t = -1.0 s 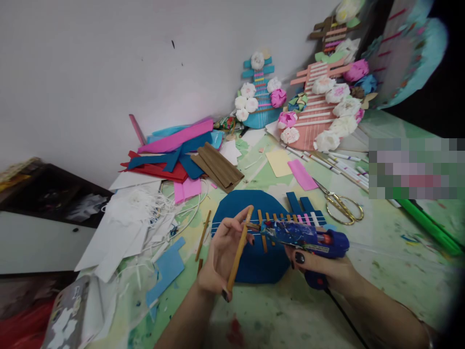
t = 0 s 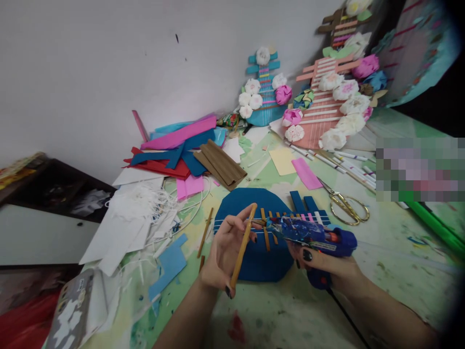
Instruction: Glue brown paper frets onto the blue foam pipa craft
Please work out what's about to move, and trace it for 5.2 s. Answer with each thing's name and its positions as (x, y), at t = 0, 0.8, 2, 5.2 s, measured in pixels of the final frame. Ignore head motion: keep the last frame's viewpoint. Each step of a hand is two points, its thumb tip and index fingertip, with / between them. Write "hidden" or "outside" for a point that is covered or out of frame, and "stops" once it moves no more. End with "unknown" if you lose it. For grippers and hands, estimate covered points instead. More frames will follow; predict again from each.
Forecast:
blue hot glue gun: (320, 239) (322, 233) hidden (303, 263)
brown paper fret strip: (243, 247) (245, 250) (244, 250) (240, 236)
left hand: (229, 306)/(242, 231) (229, 310)/(243, 235) (219, 305)/(242, 235) (233, 279)/(243, 227)
right hand: (301, 252)/(288, 239) (300, 240)/(299, 249) unknown

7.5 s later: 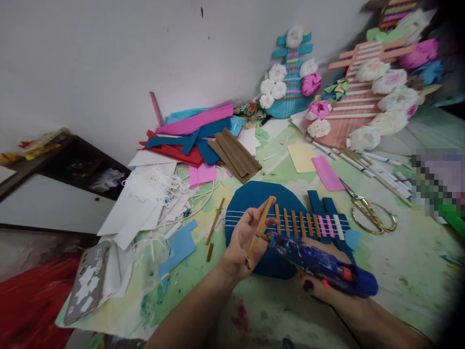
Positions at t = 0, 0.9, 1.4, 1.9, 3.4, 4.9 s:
blue hot glue gun: (325, 266) (339, 256) (340, 260) (340, 264) (446, 249) (457, 249)
brown paper fret strip: (259, 231) (264, 234) (262, 234) (261, 233) (270, 235) (269, 227)
left hand: (258, 269)/(258, 221) (260, 288)/(256, 222) (259, 292)/(254, 224) (257, 285)/(253, 223) (270, 263)/(261, 233) (264, 251)/(273, 216)
right hand: (303, 277)/(298, 273) (319, 268)/(293, 240) unknown

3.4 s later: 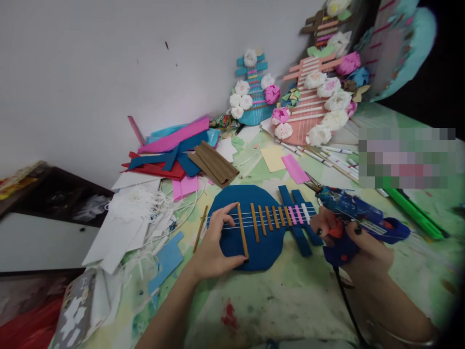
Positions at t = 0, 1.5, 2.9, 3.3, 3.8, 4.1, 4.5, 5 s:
blue hot glue gun: (356, 214) (366, 213) (330, 210) (330, 210) (330, 209) (330, 208) (328, 208) (326, 207)
left hand: (245, 256)/(234, 230) (243, 247)/(247, 215) (240, 249)/(245, 216) (241, 249)/(247, 215) (242, 251)/(246, 216) (244, 249)/(247, 216) (245, 248)/(248, 219) (249, 249)/(249, 219)
right hand: (348, 223)/(331, 227) (358, 222)/(340, 224) (318, 214)/(311, 220) (319, 213)/(311, 219) (319, 213)/(310, 217) (319, 212)/(310, 216) (317, 211)/(309, 218) (313, 211)/(307, 218)

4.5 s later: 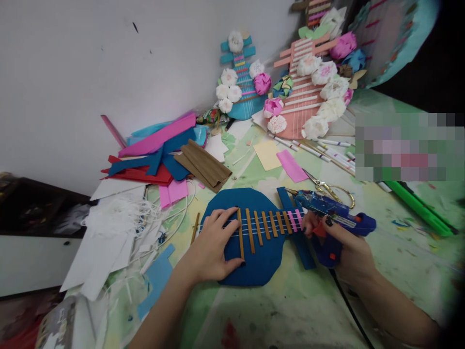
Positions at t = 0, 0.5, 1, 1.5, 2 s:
left hand: (243, 261)/(244, 228) (247, 262)/(245, 227) (249, 258)/(246, 217) (248, 256)/(245, 222) (250, 260)/(247, 222)
right hand: (321, 218)/(312, 225) (317, 217)/(310, 225) (314, 214)/(310, 221) stops

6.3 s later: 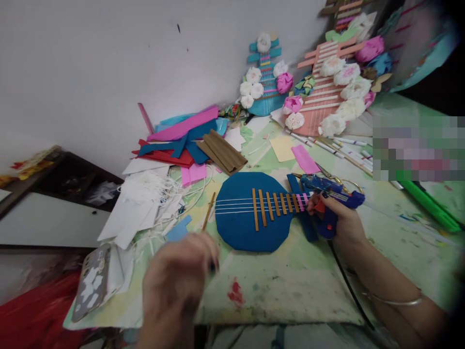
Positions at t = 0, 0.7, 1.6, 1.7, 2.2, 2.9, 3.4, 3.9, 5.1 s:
brown paper fret strip: (209, 212) (203, 211) (246, 212) stops

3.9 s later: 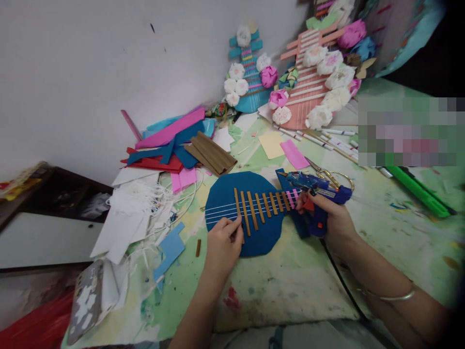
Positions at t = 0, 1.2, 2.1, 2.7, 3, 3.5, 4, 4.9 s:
left hand: (240, 225)/(245, 217) (238, 226)/(241, 216) (239, 225)/(237, 213) (238, 220)/(239, 220) (238, 218)/(239, 217) (238, 217)/(239, 214) (239, 216)/(239, 212) (239, 216)/(239, 209)

